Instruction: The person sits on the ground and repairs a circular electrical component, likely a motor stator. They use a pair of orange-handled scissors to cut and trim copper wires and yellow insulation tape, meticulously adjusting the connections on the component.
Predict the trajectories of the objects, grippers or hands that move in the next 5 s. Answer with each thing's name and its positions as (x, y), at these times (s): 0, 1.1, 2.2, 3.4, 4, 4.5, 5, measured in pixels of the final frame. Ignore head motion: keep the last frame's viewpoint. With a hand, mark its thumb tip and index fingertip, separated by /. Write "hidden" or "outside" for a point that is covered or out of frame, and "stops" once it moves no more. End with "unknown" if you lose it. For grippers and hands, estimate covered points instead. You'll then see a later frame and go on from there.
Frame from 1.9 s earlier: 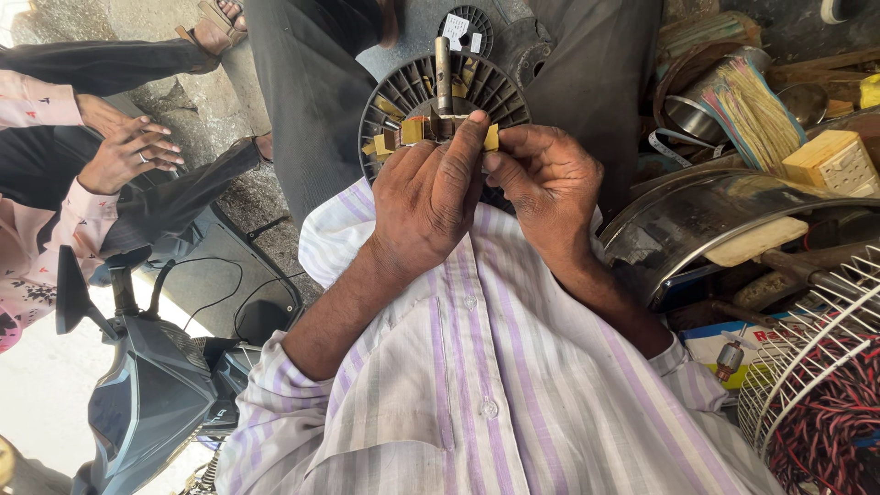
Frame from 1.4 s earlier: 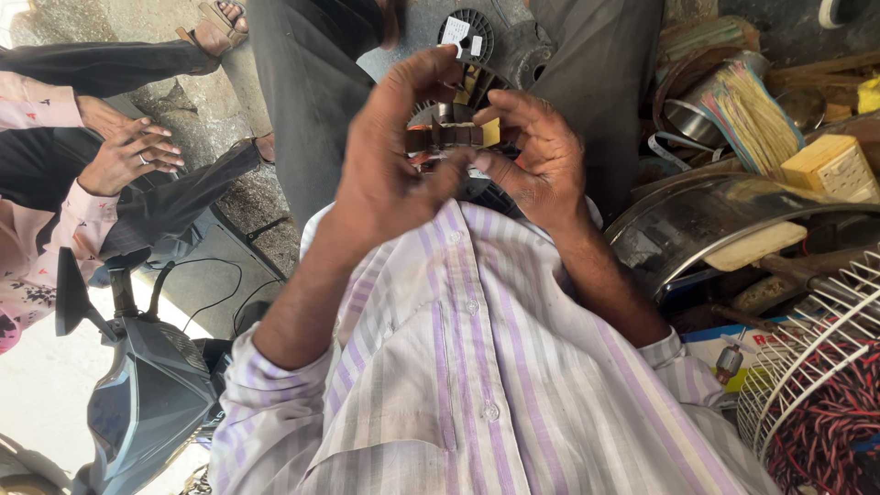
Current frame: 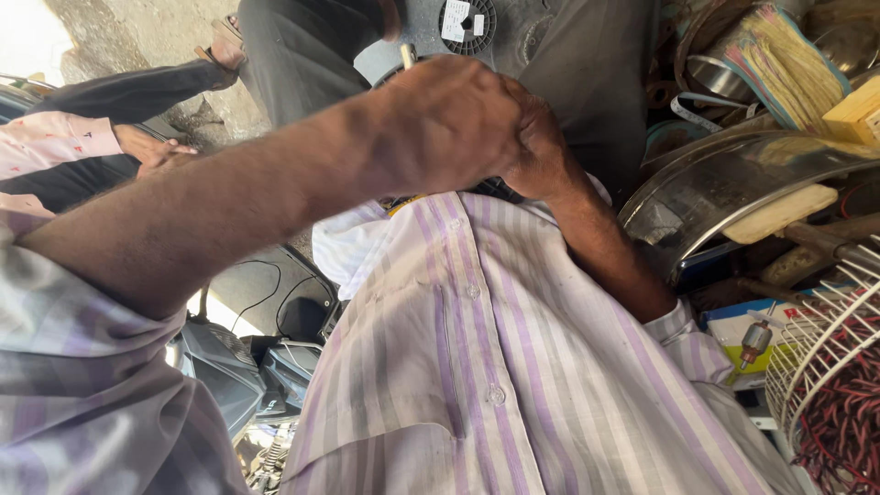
motor stator with metal shaft and yellow insulation: hidden (407, 133) (397, 124) (455, 113) (452, 108) (473, 110) (457, 128)
left hand: (473, 146)/(459, 145) (436, 181)/(437, 128) (370, 179)/(345, 104) (430, 138)/(444, 109) (414, 141)/(434, 119) (412, 147)/(403, 154) (433, 147)/(454, 130)
right hand: (467, 151)/(460, 103) (466, 121)/(446, 120) (438, 121)/(425, 86) (456, 139)/(454, 101) (428, 131)/(427, 92) (439, 135)/(432, 106) (435, 145)/(434, 97)

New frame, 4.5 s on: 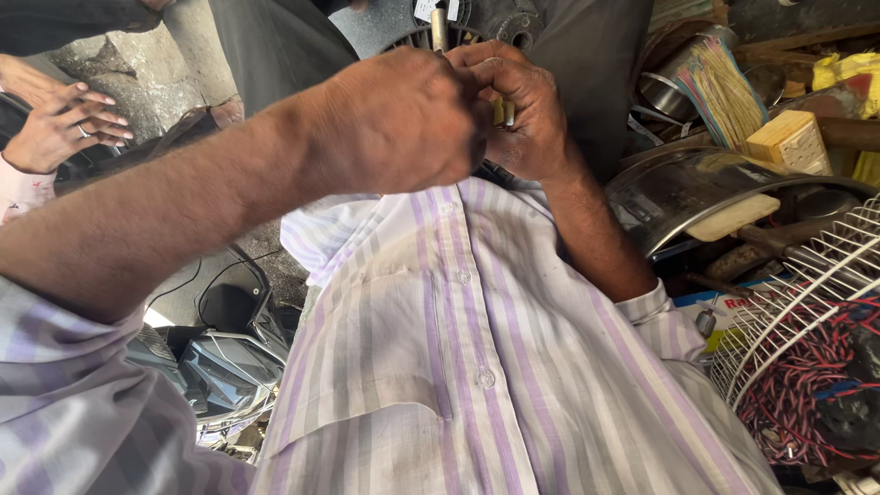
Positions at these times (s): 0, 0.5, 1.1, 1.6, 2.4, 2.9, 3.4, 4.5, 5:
motor stator with metal shaft and yellow insulation: (492, 110) (476, 126) (451, 111) (465, 120) (447, 99) (452, 117) (455, 124) (447, 106) (457, 97)
left hand: (428, 139)/(415, 145) (465, 146)/(494, 132) (460, 137)/(461, 111) (458, 148)/(469, 122) (418, 149)/(403, 121) (426, 152)/(413, 142) (435, 77)/(410, 71) (448, 137)/(425, 70) (448, 126)/(447, 98)
right hand: (457, 131)/(452, 98) (449, 140)/(454, 89) (470, 134)/(481, 111) (488, 141)/(502, 119) (543, 41)/(494, 26) (461, 84)/(455, 76) outside (502, 104)/(478, 52) (487, 106)/(449, 57)

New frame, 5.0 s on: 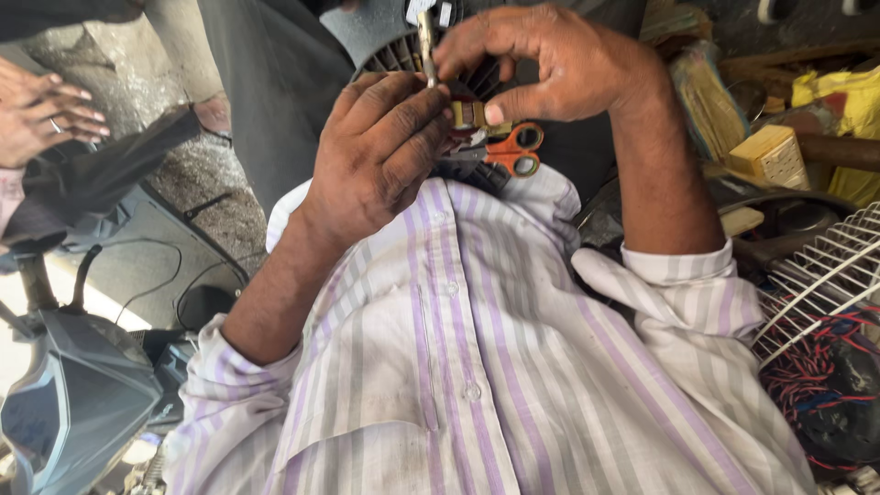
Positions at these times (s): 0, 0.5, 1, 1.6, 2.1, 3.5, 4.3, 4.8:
motor stator with metal shaft and yellow insulation: (457, 115) (445, 122) (450, 120) (442, 144) (442, 144) (442, 144) (464, 136) (455, 145)
left hand: (448, 144)/(447, 118) (469, 60)/(444, 59) (459, 85)/(458, 69) (481, 74)/(446, 63) (458, 149)/(446, 146) (484, 80)/(466, 68) (469, 159)/(455, 154) (478, 61)/(457, 34)
right hand: (486, 124)/(449, 77) (485, 27)/(488, 9) (497, 166)/(505, 168) (502, 43)/(512, 32) (463, 63)/(470, 43) (518, 143)/(516, 136) (501, 220)/(504, 220) (624, 14)/(628, 24)

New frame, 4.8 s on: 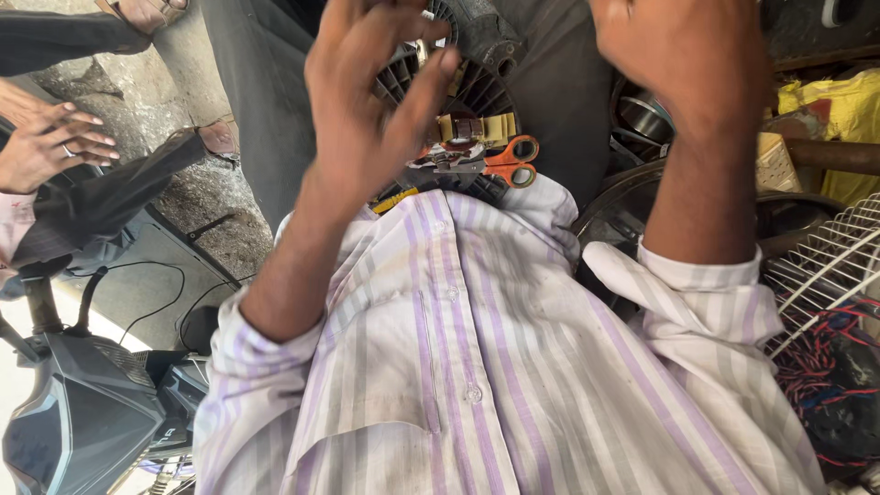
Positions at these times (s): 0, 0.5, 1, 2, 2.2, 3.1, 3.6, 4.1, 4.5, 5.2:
motor stator with metal shaft and yellow insulation: (458, 131) (458, 131) (458, 131) (458, 131) (458, 131) (453, 139) (427, 132) (438, 140) stops
left hand: (463, 59)/(440, 34) (455, 115)/(440, 112) (468, 83)/(453, 71) (426, 111)/(407, 116) (450, 106)/(445, 89) (443, 169)/(428, 176) (448, 207)/(435, 209) (473, 12)/(467, 3) (453, 80)/(443, 68) (447, 84)/(431, 84)
right hand: (602, 13)/(606, 23) (470, 235)/(485, 230) (497, 151)/(497, 146) (452, 53)/(455, 40) (494, 173)/(500, 166) (448, 90)/(438, 78) (451, 210)/(473, 196) (535, 75)/(539, 72) (482, 233)/(492, 228) (487, 209)/(483, 208)

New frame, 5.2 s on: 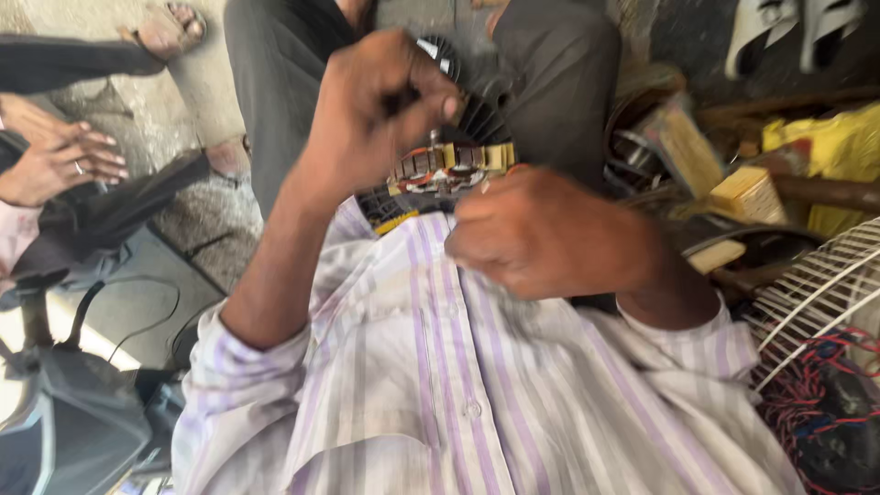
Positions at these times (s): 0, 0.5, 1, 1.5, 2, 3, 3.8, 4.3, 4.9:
left hand: (448, 103)/(433, 103) (447, 116)/(452, 104) (486, 116)/(455, 96) (443, 111)/(418, 112) (435, 190)/(426, 191) (432, 204)/(426, 204) (421, 123)/(408, 122) (427, 182)/(410, 186) (443, 204)/(435, 197)
right hand: (487, 223)/(484, 222) (494, 195)/(493, 193) (496, 91)/(501, 87) (458, 74)/(467, 57) (446, 107)/(450, 92) (495, 200)/(501, 200) (452, 87)/(456, 72) (444, 114)/(441, 102) (453, 147)/(461, 133)

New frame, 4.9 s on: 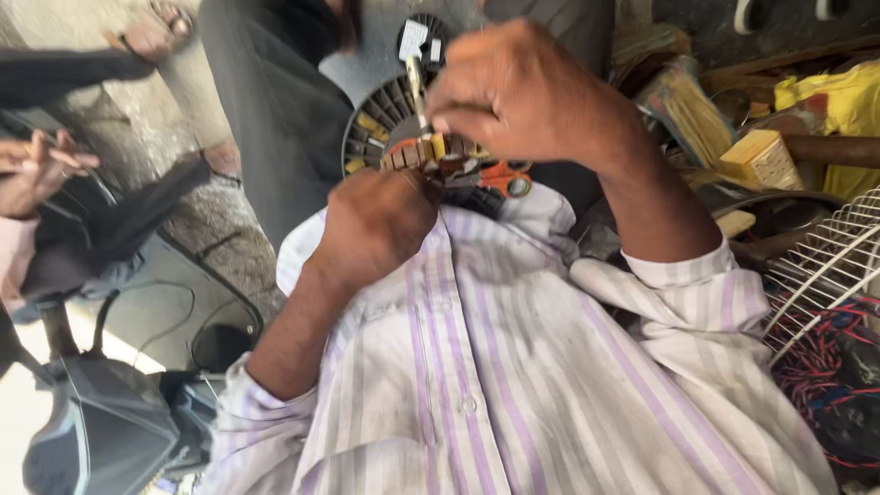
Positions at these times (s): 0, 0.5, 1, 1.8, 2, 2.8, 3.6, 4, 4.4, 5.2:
left hand: (442, 200)/(433, 194) (458, 185)/(453, 169) (451, 111)/(440, 93) (423, 186)/(422, 177) (419, 133)/(406, 143) (455, 99)/(436, 83) (446, 116)/(432, 96) (402, 107)/(390, 107) (429, 76)/(417, 68) (484, 78)/(449, 73)
right hand: (448, 141)/(456, 127) (499, 172)/(487, 156) (472, 148)/(480, 147) (476, 199)/(490, 193) (440, 69)/(448, 55) (490, 137)/(498, 133) (483, 169)/(503, 163) (493, 54)/(514, 50) (503, 120)/(515, 109) (472, 41)/(491, 29)

